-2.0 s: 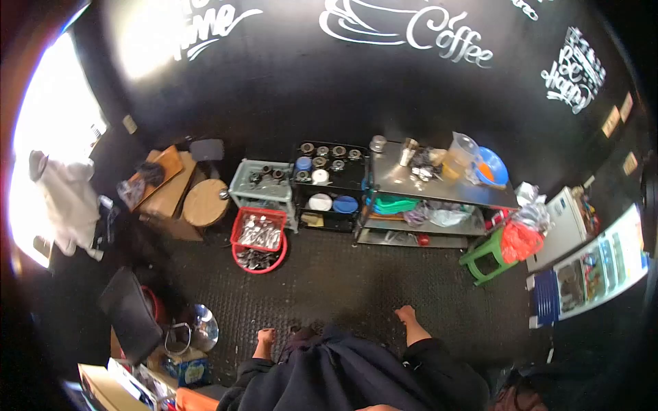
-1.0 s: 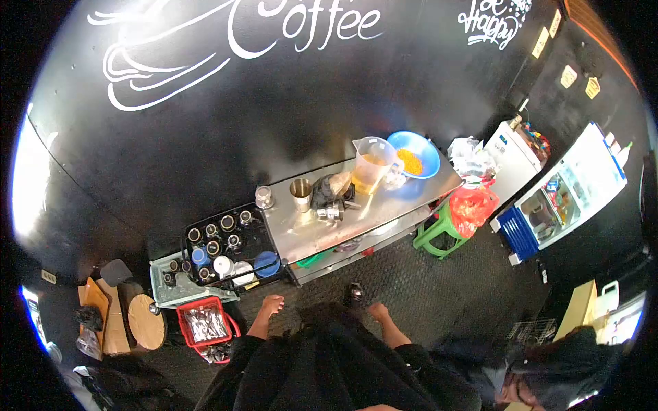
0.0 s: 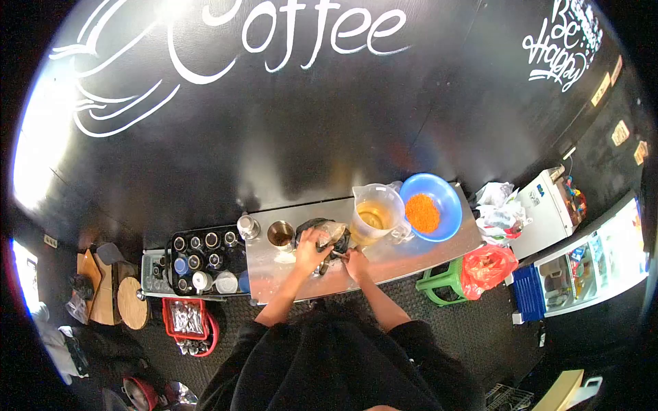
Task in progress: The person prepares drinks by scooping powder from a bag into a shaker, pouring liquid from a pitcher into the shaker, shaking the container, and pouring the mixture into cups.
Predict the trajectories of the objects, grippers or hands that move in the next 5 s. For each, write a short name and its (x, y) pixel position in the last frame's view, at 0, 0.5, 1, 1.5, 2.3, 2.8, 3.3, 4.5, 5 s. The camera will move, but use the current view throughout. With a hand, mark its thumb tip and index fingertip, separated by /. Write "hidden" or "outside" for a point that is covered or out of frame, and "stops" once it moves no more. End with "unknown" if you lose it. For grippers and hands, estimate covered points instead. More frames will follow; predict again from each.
long metal spoon: (342, 257) (353, 238) (359, 225) (339, 230) (332, 230) (337, 228) (341, 226) (359, 220) (293, 221)
black plastic bag of powder: (325, 235) (330, 234) (331, 233) (329, 233) (326, 231) (327, 232) (329, 228) (331, 228) (300, 231)
left hand: (330, 247)/(325, 237) (324, 232)/(323, 229) (321, 229)/(320, 225) (327, 230)/(325, 228) (322, 229)/(321, 227) (323, 231)/(323, 228) (321, 231)/(320, 228) (321, 233)/(320, 229) (265, 236)/(265, 227)
right hand: (343, 258)/(348, 254) (358, 240)/(358, 241) (364, 230)/(363, 228) (343, 230)/(345, 228) (336, 230)/(336, 229) (334, 230)/(334, 228) (345, 221)/(347, 223) (381, 210)/(378, 215) (307, 216)/(308, 213)

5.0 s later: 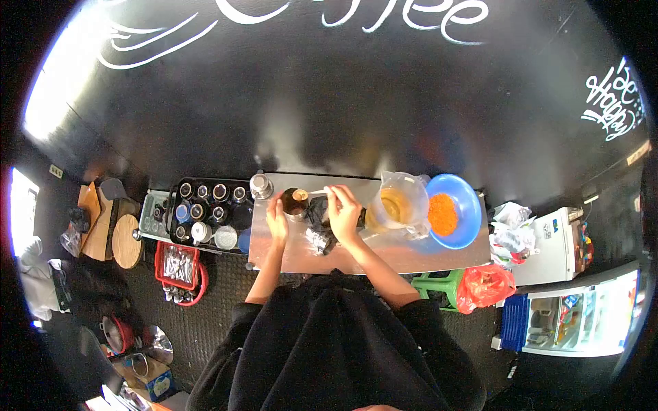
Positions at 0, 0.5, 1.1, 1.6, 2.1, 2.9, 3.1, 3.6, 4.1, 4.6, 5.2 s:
steel shaker cup: (294, 203) (294, 203) (294, 203) (294, 203) (294, 199) (292, 196) (304, 193) (375, 235) (383, 238) stops
clear plastic pitcher: (400, 203) (400, 203) (400, 203) (400, 203) (400, 203) (400, 203) (400, 203) (408, 212) (426, 238) (434, 249) (436, 251)
long metal spoon: (314, 193) (301, 201) (352, 195) (378, 217) (349, 227) stops
black plastic bag of powder: (322, 215) (322, 215) (322, 215) (339, 213) stops
left hand: (277, 200)/(279, 190) (280, 201)/(282, 191) (283, 201)/(279, 194) (339, 225)/(342, 218) (310, 215)/(315, 206) (308, 205)/(282, 187) (324, 203)/(296, 182) (389, 252)/(377, 217) (398, 250)/(383, 227) stops
right hand: (329, 191)/(331, 188) (307, 201)/(308, 198) (378, 201)/(378, 197) (398, 229)/(392, 227) (368, 232)/(363, 235) (399, 240)/(401, 239) (429, 229)/(435, 230) (426, 227)/(427, 239) (446, 249)/(442, 251) (453, 263)/(452, 261) (455, 262)/(457, 264)

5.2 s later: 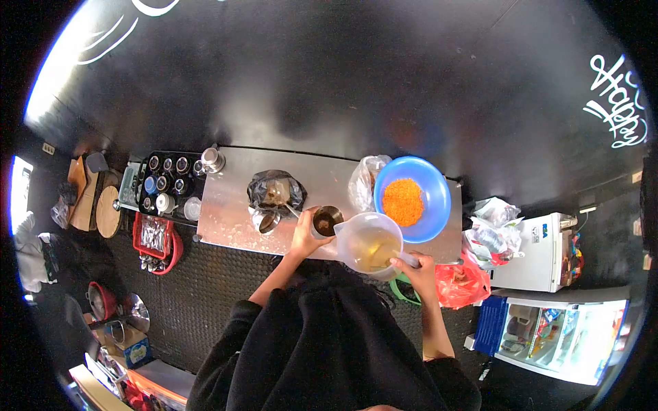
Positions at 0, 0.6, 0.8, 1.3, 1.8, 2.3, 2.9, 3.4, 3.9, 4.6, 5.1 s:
steel shaker cup: (327, 222) (327, 221) (327, 221) (327, 221) (327, 221) (327, 221) (327, 220) (326, 219) (324, 219) (291, 197) (224, 192)
clear plastic pitcher: (370, 245) (369, 241) (368, 241) (368, 242) (368, 245) (369, 249) (369, 249) (369, 250) (366, 246) (341, 185) (307, 169)
left hand: (332, 237)/(318, 208) (331, 237)/(318, 207) (331, 237)/(318, 207) (332, 237)/(318, 208) (331, 237)/(317, 208) (331, 238)/(317, 209) (331, 238)/(317, 209) (330, 238)/(316, 209) (331, 237)/(317, 209) (307, 214)/(275, 185) (237, 205)/(211, 182)
right hand: (392, 261)/(398, 263) (387, 253)/(400, 257) (386, 251)/(404, 260) (384, 251)/(402, 258) (383, 251)/(402, 259) (384, 250)/(401, 255) (381, 249)/(404, 256) (382, 249)/(399, 255) (385, 241)/(397, 249) (362, 205)/(359, 211) (272, 217)/(276, 204)

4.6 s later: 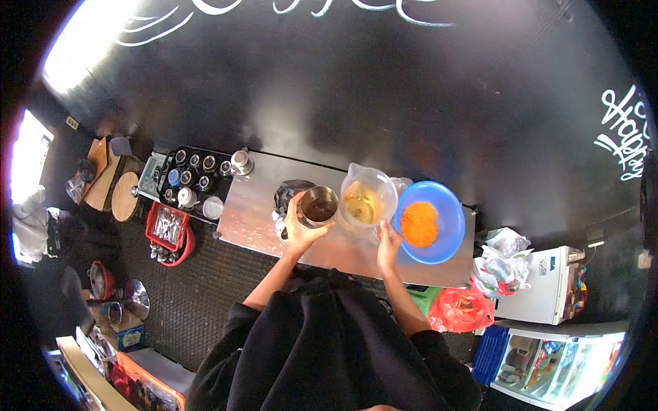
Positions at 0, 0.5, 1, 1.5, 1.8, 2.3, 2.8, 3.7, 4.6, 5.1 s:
steel shaker cup: (318, 207) (249, 192) (237, 185) (264, 186) (272, 198) (272, 197) (268, 200) (275, 189) (252, 201) (249, 207)
domed steel shaker lid: (281, 226) (281, 226) (284, 223) (287, 160) (277, 169) (288, 166) (276, 155) (278, 170) (264, 157) (264, 164)
clear plastic pitcher: (367, 200) (348, 183) stops
left hand: (332, 224)/(306, 193) (267, 207)/(244, 182) (248, 201)/(230, 170) (271, 208)/(267, 166) (283, 214)/(285, 172) (287, 213)/(290, 169) (272, 208)/(288, 172) (288, 206)/(279, 168) (258, 208)/(271, 172) (252, 211)/(276, 179)
right hand: (383, 221)/(379, 227) (298, 223)/(304, 212) (282, 234)/(291, 214) (279, 175)/(316, 145) (266, 192)/(294, 151) (272, 187)/(301, 152) (268, 188)/(292, 134) (258, 188)/(287, 159) (250, 189)/(274, 139) (257, 201)/(273, 138)

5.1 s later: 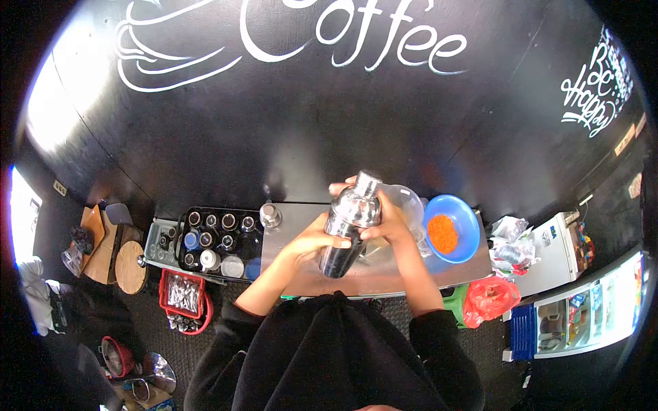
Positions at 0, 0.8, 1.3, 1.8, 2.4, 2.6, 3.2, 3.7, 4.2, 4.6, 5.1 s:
steel shaker cup: (341, 245) (339, 236) (342, 248) (341, 245) (344, 239) (340, 235) (336, 246) (337, 240) (355, 192) (345, 216) (342, 200)
domed steel shaker lid: (359, 201) (352, 204) (355, 205) (353, 204) (353, 200) (349, 201) (352, 209) (351, 206) (390, 163) (364, 160) (365, 151)
left hand: (352, 246)/(357, 215) (356, 240)/(338, 208) (351, 248)/(354, 218) (355, 249)/(350, 216) (359, 241)/(330, 195) (355, 238)/(323, 198) (352, 251)/(326, 195) (357, 247)/(322, 196) (289, 210)/(272, 183) (244, 203)/(250, 195) (263, 202)/(271, 194)
right hand: (359, 234)/(352, 179) (334, 228)/(354, 196) (353, 240)/(350, 187) (343, 235)/(351, 190) (345, 231)/(355, 183) (336, 229)/(350, 187) (351, 237)/(342, 187) (342, 235)/(352, 187) (372, 180)/(375, 170) (373, 168)/(357, 161) (369, 166)/(350, 161)

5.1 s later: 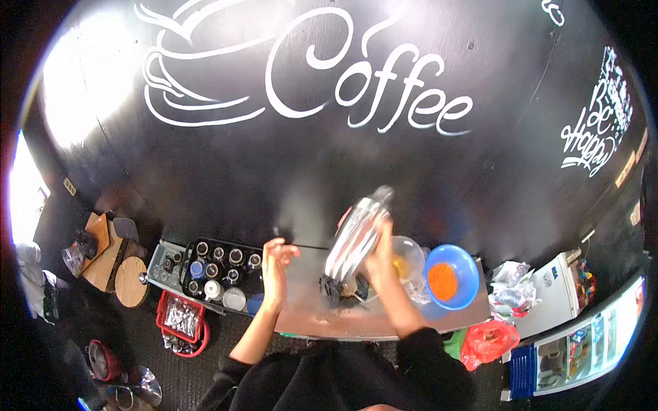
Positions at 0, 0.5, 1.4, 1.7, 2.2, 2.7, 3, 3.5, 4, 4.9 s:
steel shaker cup: (349, 252) (344, 276) (358, 256) (391, 235) (379, 233) (379, 229) (378, 233) (379, 238) (331, 287) (359, 324)
domed steel shaker lid: (373, 208) (358, 220) (392, 208) (437, 203) (413, 208) (418, 207) (416, 207) (419, 213) (341, 251) (379, 297)
left hand: (276, 248)/(283, 241) (280, 241)/(289, 237) (317, 260)/(334, 251) (300, 242)/(329, 245) (299, 236)/(320, 239) (295, 234)/(317, 235) (296, 232)/(317, 232) (297, 233)/(318, 232) (342, 304)/(330, 256) (374, 337)/(364, 297)
right hand: (376, 222)/(359, 215) (375, 222)/(352, 218) (390, 229)/(383, 209) (417, 234)/(397, 222) (406, 223)/(383, 210) (399, 227)/(387, 210) (411, 225)/(395, 207) (392, 242)/(378, 222) (331, 283)/(350, 235) (365, 329)/(370, 284)

